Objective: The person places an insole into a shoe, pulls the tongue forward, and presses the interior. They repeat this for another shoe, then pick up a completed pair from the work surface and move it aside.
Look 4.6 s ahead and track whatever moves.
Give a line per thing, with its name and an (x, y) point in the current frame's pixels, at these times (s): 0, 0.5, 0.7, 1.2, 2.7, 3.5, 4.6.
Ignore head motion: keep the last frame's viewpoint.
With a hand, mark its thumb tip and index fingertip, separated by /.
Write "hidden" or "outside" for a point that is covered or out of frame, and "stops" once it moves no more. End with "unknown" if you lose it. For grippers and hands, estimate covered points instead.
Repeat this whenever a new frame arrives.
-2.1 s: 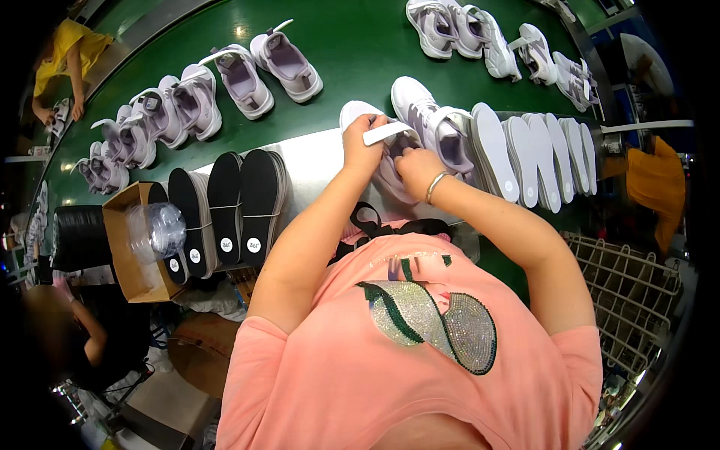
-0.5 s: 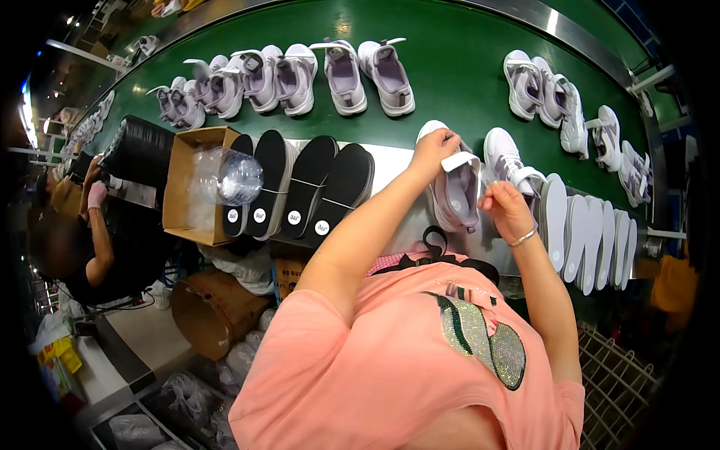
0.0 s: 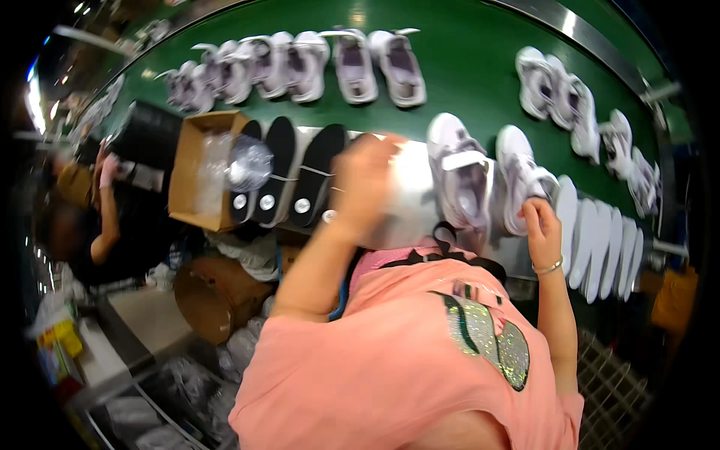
white and lilac sneaker: (522, 178) (506, 183) (509, 184) (515, 202) (519, 207) stops
white insole: hidden (600, 234) (600, 234) (604, 228) (558, 225) hidden hidden
left hand: (397, 151)/(397, 145) (476, 182)/(480, 141) (522, 200)/(536, 170) (527, 185)/(520, 174) (535, 195)/(530, 188) stops
right hand: (527, 207)/(524, 211) (512, 233)/(519, 219) (570, 226)/(580, 220) (588, 243)/(593, 247) (545, 253)/(550, 247) (518, 224)/(520, 222) (538, 207)/(533, 214)

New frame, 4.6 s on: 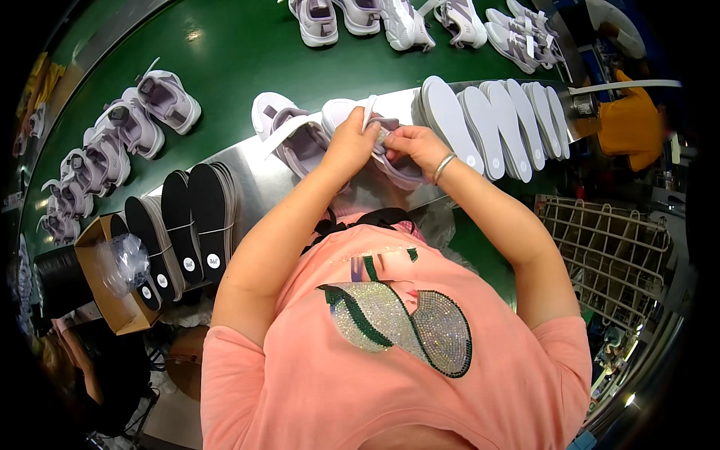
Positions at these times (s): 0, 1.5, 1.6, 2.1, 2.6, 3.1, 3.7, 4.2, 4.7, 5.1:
white and lilac sneaker: (292, 135) (292, 135) (277, 135) (192, 66) (195, 76) stops
white and lilac sneaker: (374, 144) (339, 136) (333, 143) (237, 53) (231, 61) stops
white and lilac sneaker: (315, 19) (315, 19) (315, 19) (315, 19) (289, 12) (336, 99) (363, 123) (367, 133) stops
white and lilac sneaker: (359, 15) (359, 15) (359, 15) (359, 15) outside (372, 60) (429, 92) stops
white insole: (452, 124) (452, 124) (452, 124) (452, 124) (452, 124) (452, 124) (470, 117) (456, 121) (399, 134) hidden
left hand: (378, 125)/(372, 119) (283, 173)/(249, 150) (333, 165)/(303, 123) (231, 60)/(206, 42) (320, 124)/(312, 112) (364, 134)/(332, 95) (377, 109)/(374, 99) (365, 101)/(367, 99) (372, 99)/(373, 99) (377, 101)/(379, 99)
right hand: (387, 136)/(387, 146) (363, 164)/(366, 155) (359, 171)/(361, 159) (357, 53)/(355, 31) (332, 46)/(321, 19) (391, 151)/(382, 137) (461, 137)/(473, 121) (472, 156)/(474, 151) (401, 159)/(404, 144) (402, 152)/(400, 148)

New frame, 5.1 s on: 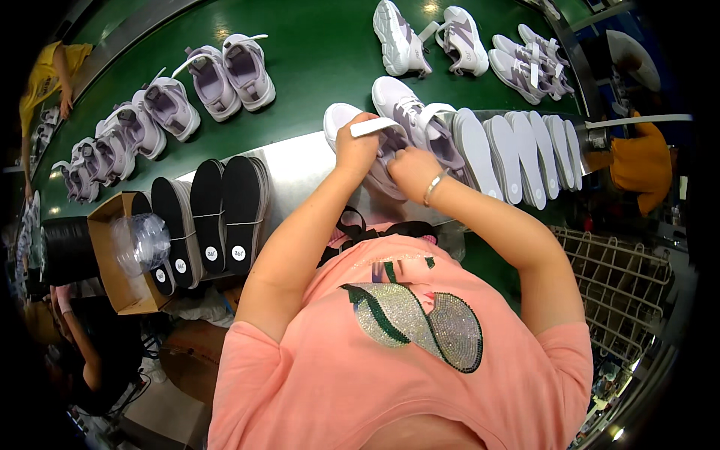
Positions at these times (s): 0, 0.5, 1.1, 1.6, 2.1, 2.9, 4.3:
white and lilac sneaker: (417, 121) (417, 121) (417, 121) (417, 121) (417, 121) (438, 134) (447, 153)
left hand: (378, 124)/(381, 122) (379, 116)/(377, 123) (385, 117)/(382, 122) (375, 115)/(372, 114) (370, 160)/(368, 149) (434, 152)/(444, 112) (448, 143)/(440, 141)
right hand: (400, 175)/(399, 171) (387, 169)/(389, 167) (409, 185)/(406, 176) (413, 143)/(412, 155) (426, 168)/(425, 168) (503, 159)/(514, 149) (467, 196)/(472, 178)

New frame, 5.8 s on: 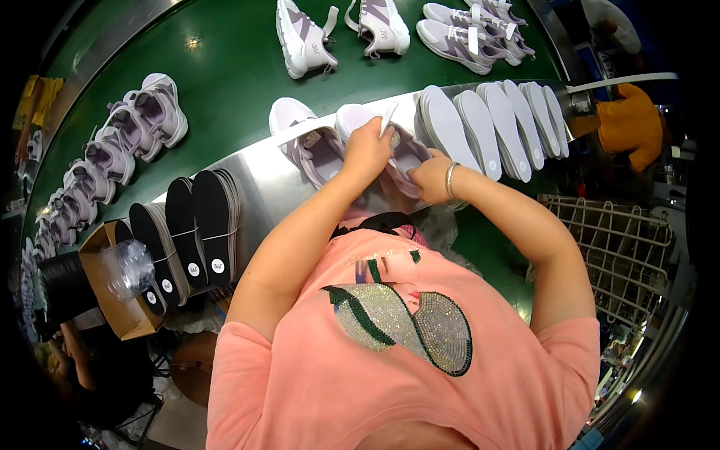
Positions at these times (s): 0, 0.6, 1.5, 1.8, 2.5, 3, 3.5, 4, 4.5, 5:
white and lilac sneaker: (307, 143) (307, 143) (307, 143) (282, 132) (178, 93) (178, 93) (178, 93) (178, 93) (178, 93) hidden
white and lilac sneaker: (385, 150) (393, 151) (356, 139) (335, 139) (213, 79) (213, 79) (213, 79) (213, 79) (213, 79) hidden
white and lilac sneaker: (303, 38) (303, 38) (303, 38) (303, 38) (303, 38) (303, 38) (282, 43) (282, 55) (282, 55) (318, 116)
white and lilac sneaker: (382, 27) (382, 27) (382, 27) (382, 27) (372, 13) (333, 21) (340, 22) (331, 18) (327, 35) (371, 84)
clear plastic bottle: (127, 269) (127, 269) (127, 269) (127, 269) (127, 269) (108, 273) (105, 279) (126, 254) (136, 248) (136, 248)
left hand: (394, 129)/(385, 134) (404, 130)/(389, 116) (245, 177)/(232, 184) (315, 158)/(297, 116) (178, 162)/(152, 152) (112, 307)/(118, 307) (101, 317)/(106, 313) (121, 259)/(102, 267) (297, 166)/(281, 154) (352, 136)/(303, 107)
right hand: (421, 191)/(418, 181) (436, 146)/(431, 154) (376, 170)/(379, 159) (379, 159)/(376, 149) (372, 59)/(364, 48) (377, 44)/(375, 37) (300, 70)/(311, 70) (342, 43)/(352, 26) (350, 54)/(328, 48) (365, 151)/(370, 138)

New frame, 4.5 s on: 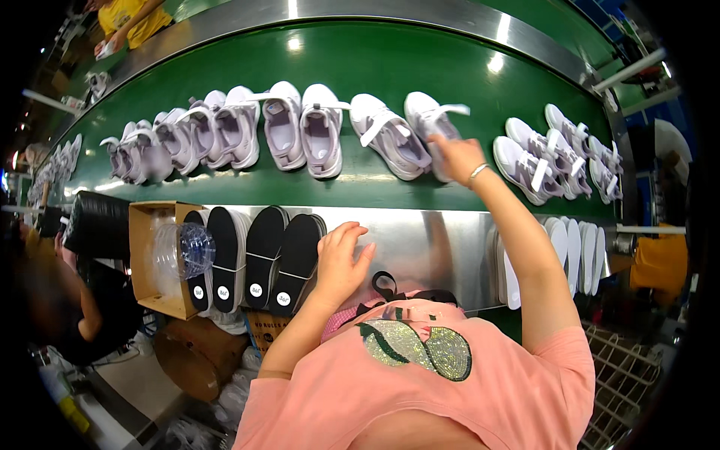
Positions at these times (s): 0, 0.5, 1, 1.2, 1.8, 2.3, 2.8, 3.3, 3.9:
white and lilac sneaker: (389, 136) (402, 206) (430, 219) (434, 225) (432, 237) (439, 241) (444, 239) (444, 241) (450, 242)
white and lilac sneaker: (435, 134) (460, 211) (507, 258) stops
white insole: (506, 256) (506, 256) (515, 245) (517, 245) (447, 241) (462, 258) hidden hidden hidden
left hand: (373, 249)/(363, 233) (423, 237)/(393, 194) (441, 235)/(445, 220) (453, 222)/(451, 212) (454, 221)/(448, 220) (460, 224)/(456, 224) (459, 218)/(456, 222) (460, 217)/(454, 222) (463, 218)/(461, 220)
right hand: (447, 157)/(430, 142) (429, 253)/(437, 243) (506, 265)/(520, 258) (507, 265)/(522, 257) (451, 262)/(452, 258) (474, 284)/(477, 276) (453, 265)/(452, 263) (464, 281)/(467, 274) (469, 238)/(461, 245)

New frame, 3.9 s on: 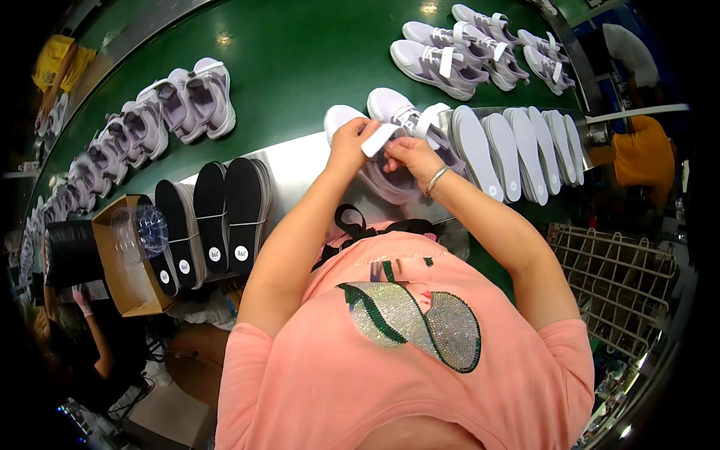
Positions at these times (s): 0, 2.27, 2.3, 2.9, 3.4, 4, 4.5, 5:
white and lilac sneaker: (370, 154) (363, 136) stops
white and lilac sneaker: (412, 126) (426, 140) (426, 142) (435, 144) (435, 145) (431, 142) (446, 151) (427, 135)
white insole: (503, 155) (516, 167) (512, 174) (468, 160) hidden hidden hidden hidden
left hand: (374, 123)/(376, 128) (430, 120)/(421, 112) (431, 120)/(421, 112) (450, 126)/(443, 120) (453, 124)/(444, 118) (444, 128)/(433, 125) (449, 128)/(440, 126) (468, 145)/(463, 139)
right hand: (386, 142)/(383, 153) (520, 174)/(515, 174) (514, 186)/(508, 183) (483, 181)/(489, 168) (451, 164)/(445, 159) (457, 189)/(465, 187) (451, 144)/(449, 157) (480, 155)/(471, 157)

